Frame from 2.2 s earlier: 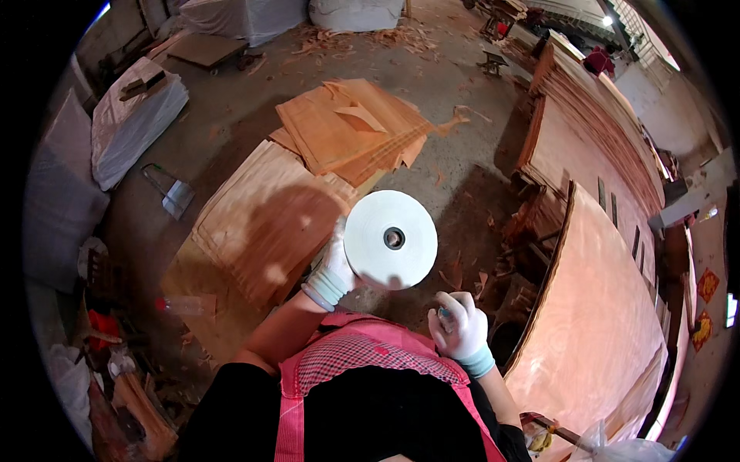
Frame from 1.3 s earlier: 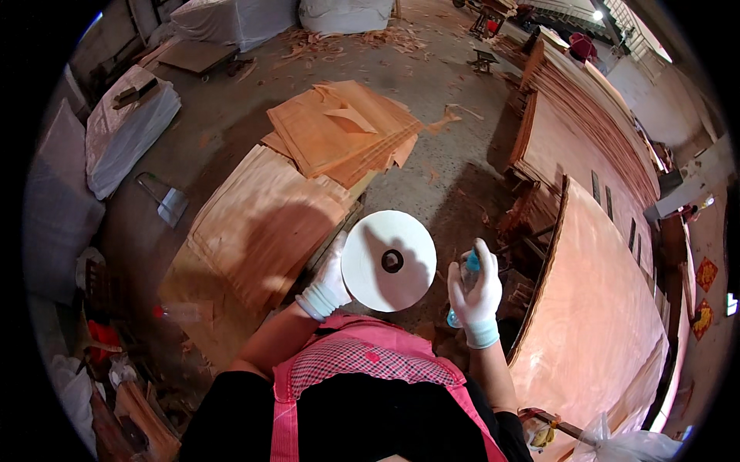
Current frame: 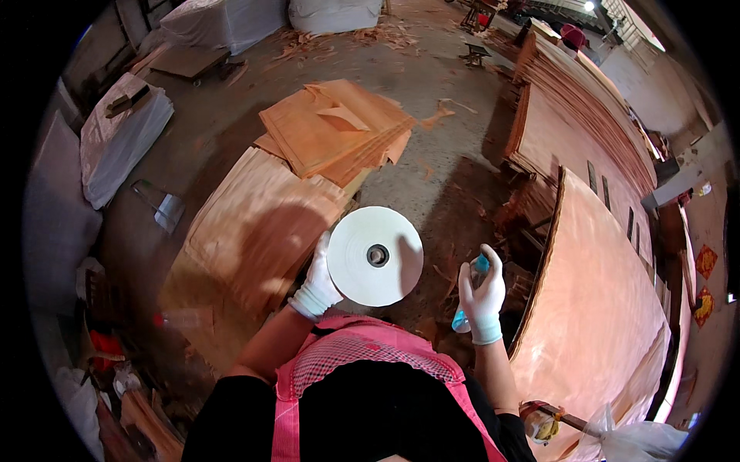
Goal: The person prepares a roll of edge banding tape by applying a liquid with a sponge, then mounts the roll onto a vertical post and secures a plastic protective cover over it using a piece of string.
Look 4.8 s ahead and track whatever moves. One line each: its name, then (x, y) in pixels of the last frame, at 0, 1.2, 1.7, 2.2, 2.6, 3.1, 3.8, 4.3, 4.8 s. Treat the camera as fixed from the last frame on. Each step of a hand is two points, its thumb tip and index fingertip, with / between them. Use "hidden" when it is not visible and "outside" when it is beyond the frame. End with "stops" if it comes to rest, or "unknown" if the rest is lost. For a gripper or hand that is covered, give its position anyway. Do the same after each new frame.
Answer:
white tape roll: (376, 255) (374, 246) (372, 259) (367, 263) (372, 286) (307, 303) (265, 318) (303, 280) (372, 300)
small blue spray bottle: (472, 289) (468, 297) (485, 267) (462, 281) (417, 284) (406, 252) hidden hidden hidden
left hand: (324, 230)/(361, 227) (324, 227)/(360, 222) (323, 234)/(359, 233) (320, 241)/(351, 239) (340, 261)/(370, 269) (266, 293)/(294, 286) (223, 310)/(244, 303) (271, 254)/(292, 255) (349, 263)/(373, 273)
right hand: (468, 267)/(485, 247) (451, 295)/(459, 276) (451, 261)/(465, 239) (422, 288)/(430, 265) (391, 306)/(388, 282) (391, 262)/(393, 260) (317, 247)/(323, 240) (384, 297)/(385, 290) (470, 392)/(478, 382)

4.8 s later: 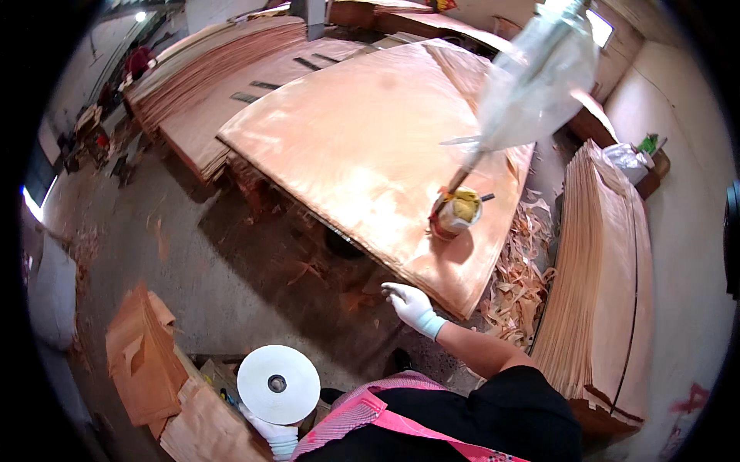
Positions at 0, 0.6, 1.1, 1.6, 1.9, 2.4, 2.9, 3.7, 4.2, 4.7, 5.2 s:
white tape roll: (277, 385) (367, 350) (356, 338) (337, 320) (337, 316) (330, 329) (335, 339) (360, 351) (366, 359) (368, 362) (385, 348)
black utility knife: (481, 200) (479, 199) (480, 210) (495, 255) (463, 305) (429, 332) (433, 340) (457, 321) (481, 338) (480, 340) (443, 320)
left hand: (238, 401)/(252, 379) (324, 357)/(336, 331) (314, 370)/(328, 334) (290, 349)/(312, 313) (289, 342)/(313, 314) (287, 359)/(311, 331) (299, 358)/(323, 330) (308, 391)/(315, 339) (285, 376)/(312, 341) (286, 383)/(314, 348) (369, 373)/(378, 339)
right hand: (393, 296)/(385, 285) (471, 212)/(471, 199) (480, 209)/(480, 206) (491, 258)/(485, 249) (453, 307)/(441, 296) (421, 335)/(406, 323) (419, 347)/(402, 332) (421, 334)/(410, 329) (429, 349)/(418, 334) (433, 350)/(422, 334) (418, 327)/(410, 325)

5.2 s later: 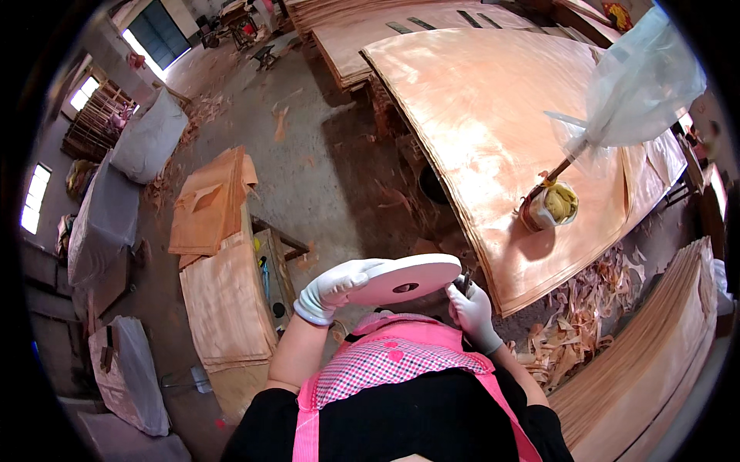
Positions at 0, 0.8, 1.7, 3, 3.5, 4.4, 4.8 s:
white tape roll: (404, 281) (406, 271) (409, 272) (376, 255) (374, 259) (386, 260) (392, 274)
black utility knife: (466, 284) (475, 290) (457, 267) (444, 282) (420, 299) (456, 267) (461, 264)
left hand: (363, 281)/(400, 266) (398, 303)/(407, 268) (393, 253)/(416, 256) (324, 252)/(360, 242) (324, 259)/(355, 247) (327, 260)/(360, 244) (330, 253)/(368, 249)
right hand: (449, 286)/(444, 281) (459, 287)/(455, 268) (439, 270)/(441, 250) (439, 295)/(437, 277) (418, 312)/(416, 287) (438, 279)/(429, 276) (445, 276)/(434, 270)

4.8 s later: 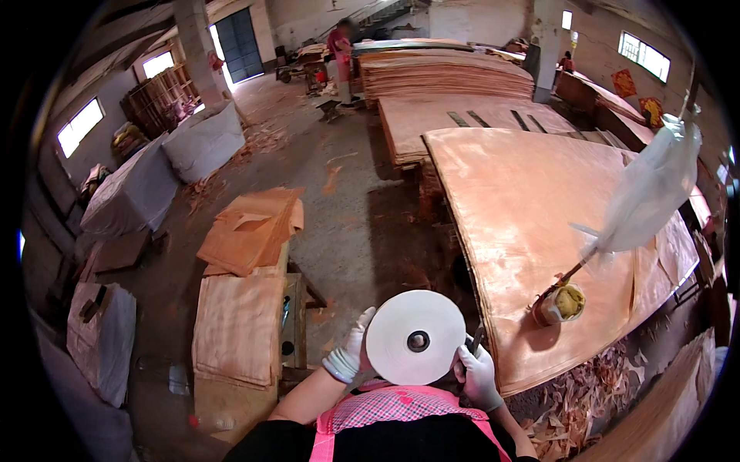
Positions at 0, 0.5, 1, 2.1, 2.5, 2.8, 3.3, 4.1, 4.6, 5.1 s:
white tape roll: (416, 337) (415, 336) (437, 341) (430, 356) (428, 360) (421, 367) (426, 363) (439, 349) stops
black utility knife: (476, 340) (472, 340) (492, 348) (488, 352) (488, 357) (478, 363) (474, 365) (461, 367) (457, 376) (462, 375)
left hand: (368, 307)/(400, 312) (370, 297)/(399, 301) (388, 302)/(420, 312) (409, 334)/(429, 338) (397, 349)/(433, 346) (407, 365)/(435, 361) (415, 373)/(433, 356) (419, 361)/(435, 345) (415, 375)/(434, 351) (406, 378)/(433, 349)
right hand: (462, 347)/(453, 341) (463, 344)/(457, 329) (481, 351)/(474, 341) (479, 356)/(480, 335) (474, 355)/(468, 348) (463, 360)/(458, 353) (458, 364)/(456, 354) (465, 376)/(463, 359) stops

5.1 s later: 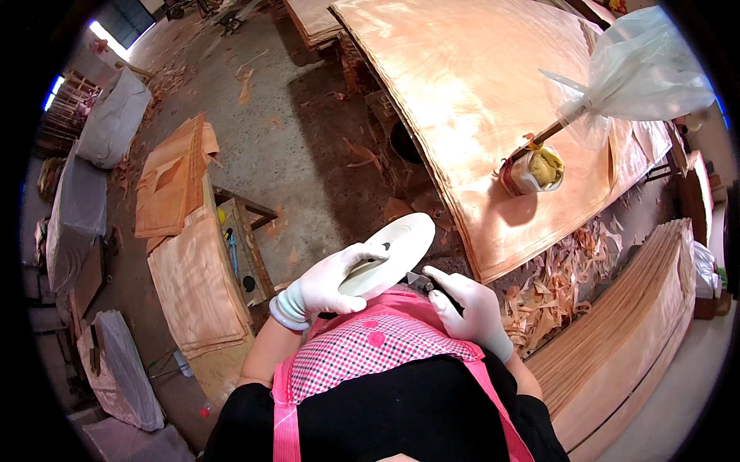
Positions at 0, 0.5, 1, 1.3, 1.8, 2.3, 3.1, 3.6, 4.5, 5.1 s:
white tape roll: (388, 254) (387, 256) (383, 256) (382, 257) (384, 268) (385, 277) (393, 278) (386, 265) (375, 257) (378, 255)
black utility knife: (430, 288) (435, 286) (435, 286) (435, 287) (433, 292) (433, 295) (444, 272) (447, 279) (453, 252) (440, 256)
left hand: (361, 307)/(386, 257) (357, 312)/(384, 262) (356, 314)/(383, 264) (355, 316)/(382, 267) (357, 322)/(384, 276) (358, 327)/(385, 283) (371, 317)/(392, 276) (376, 310)/(389, 263) (375, 310)/(389, 265) (383, 301)/(390, 257)
right hand: (433, 295)/(428, 269) (440, 293)/(435, 266) (440, 292)/(436, 267) (440, 294)/(436, 269) (437, 297)/(432, 275) (435, 300)/(428, 283) (428, 279)/(431, 270) (434, 289)/(430, 281) (435, 265)/(434, 276) (419, 268)/(421, 273)

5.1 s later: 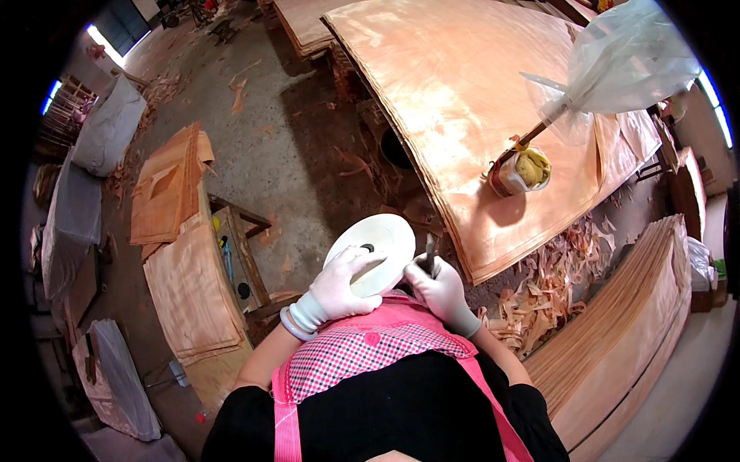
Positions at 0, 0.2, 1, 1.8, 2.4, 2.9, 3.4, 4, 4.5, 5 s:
white tape roll: (370, 255) (372, 252) (369, 254) (347, 249) (333, 242) (351, 234) (410, 233) (470, 252) (547, 244) (566, 179)
black utility knife: (430, 255) (440, 258) (434, 254) (454, 259) (475, 227) (489, 236) stops
left hand: (376, 300)/(382, 257) (370, 297)/(376, 253) (373, 304)/(379, 260) (313, 253)/(337, 233) (280, 232)/(308, 218) (294, 221)/(330, 209) (358, 202)/(396, 198) (422, 209)/(452, 232) (426, 213)/(445, 225) (465, 232)/(484, 232)
right hand: (410, 267)/(413, 272) (426, 257)/(422, 260) (414, 265)/(413, 272) (442, 263)/(450, 252) (475, 236)/(479, 220) (450, 231)/(462, 203) (459, 249)/(481, 207) (498, 276)/(499, 260) (559, 266)/(554, 260) (564, 189)/(565, 175)

